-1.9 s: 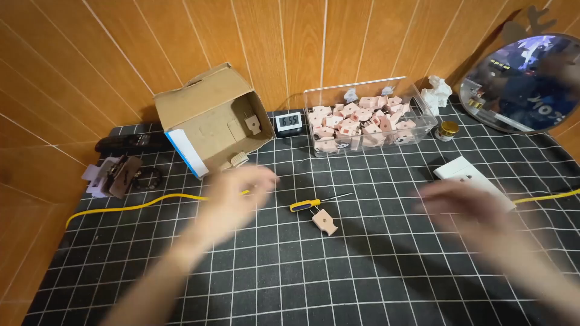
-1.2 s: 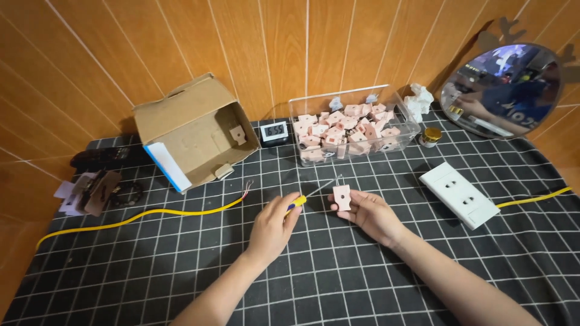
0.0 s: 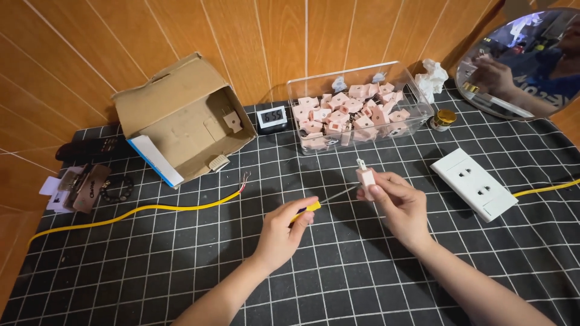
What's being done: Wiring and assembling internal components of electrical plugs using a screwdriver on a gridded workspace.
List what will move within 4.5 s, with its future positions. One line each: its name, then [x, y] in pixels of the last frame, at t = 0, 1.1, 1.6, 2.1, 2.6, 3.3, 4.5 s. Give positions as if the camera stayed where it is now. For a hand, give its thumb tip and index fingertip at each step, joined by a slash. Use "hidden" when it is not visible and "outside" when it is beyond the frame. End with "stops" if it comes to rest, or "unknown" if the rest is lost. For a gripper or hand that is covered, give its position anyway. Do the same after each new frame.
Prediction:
pink plug body: [366, 182] [361, 181] [361, 183] [360, 184] [357, 185] stops
left hand: [309, 211]/[316, 197] [313, 214]/[313, 189] [308, 203]/[310, 189] [308, 209]/[313, 192] [305, 209]/[309, 191] [298, 201]/[303, 191] [299, 201]/[308, 194]
right hand: [365, 189]/[363, 174] [363, 183]/[363, 173] [359, 187]/[360, 175] [352, 192]/[358, 179] [355, 192]/[358, 179] [355, 193]/[356, 180] [357, 192]/[356, 187]

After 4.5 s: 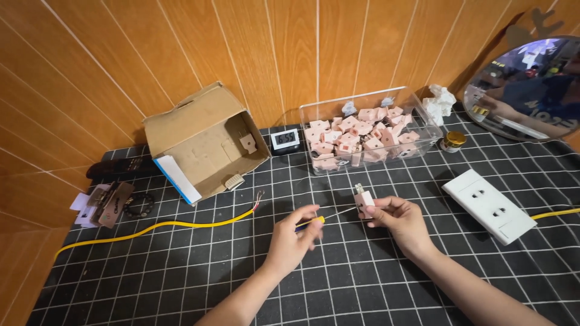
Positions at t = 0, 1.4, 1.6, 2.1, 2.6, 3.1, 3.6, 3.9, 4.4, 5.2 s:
pink plug body: [365, 204] [365, 204] [368, 202] [386, 200] [381, 203] [392, 206] [397, 201] [405, 194] [402, 186] [405, 186]
pink plug cover half: hidden hidden hidden hidden [377, 204] [381, 205] [362, 205] stops
left hand: [311, 218]/[320, 212] [310, 215]/[313, 198] [319, 223]/[315, 201] [314, 216]/[323, 219] [317, 220]/[322, 214] [316, 219]/[320, 213] [315, 219]/[319, 213] [315, 219]/[319, 212] [322, 223]/[324, 214] [311, 215]/[311, 205]
right hand: [369, 210]/[368, 205] [368, 211]/[366, 194] [369, 210]/[367, 194] [382, 204]/[380, 191] [371, 213]/[367, 189] [369, 211]/[372, 198] [382, 202]/[378, 190] [395, 203]/[394, 171] [395, 200]/[401, 175] [397, 214]/[393, 207]

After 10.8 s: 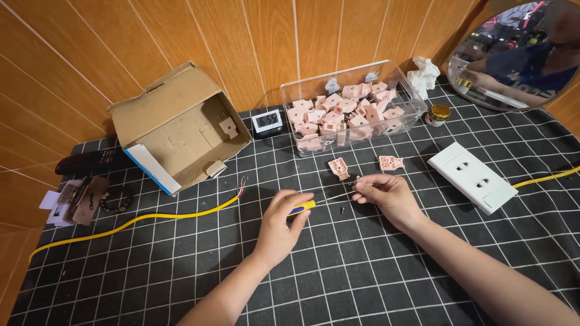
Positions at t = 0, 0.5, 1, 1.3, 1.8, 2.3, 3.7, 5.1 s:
metal plug prong: [355, 187] [354, 189] [342, 195] stops
metal plug prong: hidden hidden hidden hidden hidden [358, 209] [360, 190] [359, 189]
left hand: [309, 210]/[312, 195] [304, 204]/[308, 199] [293, 198]/[301, 201] [294, 198]/[301, 201] [295, 199]/[303, 202] [296, 200]/[303, 203] [305, 210]/[315, 205] [304, 208]/[311, 200]
right hand: [356, 185]/[354, 181] [356, 185]/[354, 182] [358, 191]/[356, 188] [366, 196]/[360, 192] [369, 207]/[365, 200] [363, 212]/[354, 210] [362, 191]/[359, 189] [362, 190]/[359, 187]

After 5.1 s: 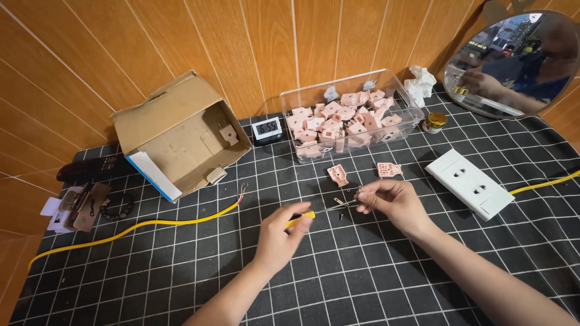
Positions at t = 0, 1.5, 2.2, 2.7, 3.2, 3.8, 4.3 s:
yellow-handled screwdriver: [316, 213] [339, 244] [339, 244] [339, 244] [339, 244] [339, 244] [340, 237]
metal plug prong: [357, 197] [365, 186] [355, 202] [352, 208] [352, 210] [354, 204] [368, 183]
yellow cable with stripped end: [140, 224] [140, 224] [186, 234] [190, 230] [195, 231] [195, 236] [200, 232]
left hand: [303, 215]/[310, 207] [225, 206]/[224, 206] [326, 230]/[327, 225] [327, 232]/[331, 223] [328, 234]/[332, 225] [329, 236]/[333, 226] [332, 246]/[323, 232]
right hand: [361, 197]/[358, 194] [365, 186]/[363, 187] [361, 201]/[356, 196] [356, 208]/[350, 210] [355, 213]/[350, 212] [357, 205]/[349, 207] [374, 182]/[370, 180]

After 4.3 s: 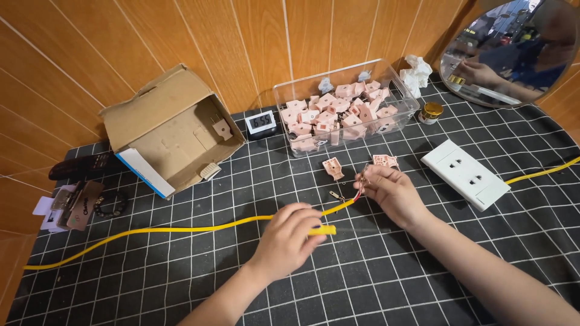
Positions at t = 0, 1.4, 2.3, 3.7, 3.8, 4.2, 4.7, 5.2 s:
yellow-handled screwdriver: [335, 230] [309, 211] [309, 205] [313, 241] stops
metal plug prong: [336, 196] [336, 196] [336, 196] [336, 196] [336, 196] [353, 192] [354, 191] [352, 187]
metal plug prong: [363, 176] [352, 191] [351, 191] [349, 179] [349, 179] [351, 181] [350, 182] [345, 179]
left hand: [326, 240]/[318, 226] [296, 211]/[301, 212] [300, 211]/[308, 202] [321, 231]/[316, 226] stops
right hand: [369, 175]/[365, 172] [355, 192]/[353, 189] [351, 190]/[351, 185] [351, 189]/[347, 186] [342, 202]/[343, 194] [350, 202]/[353, 201] [359, 189]/[353, 187] [359, 189]/[355, 186]

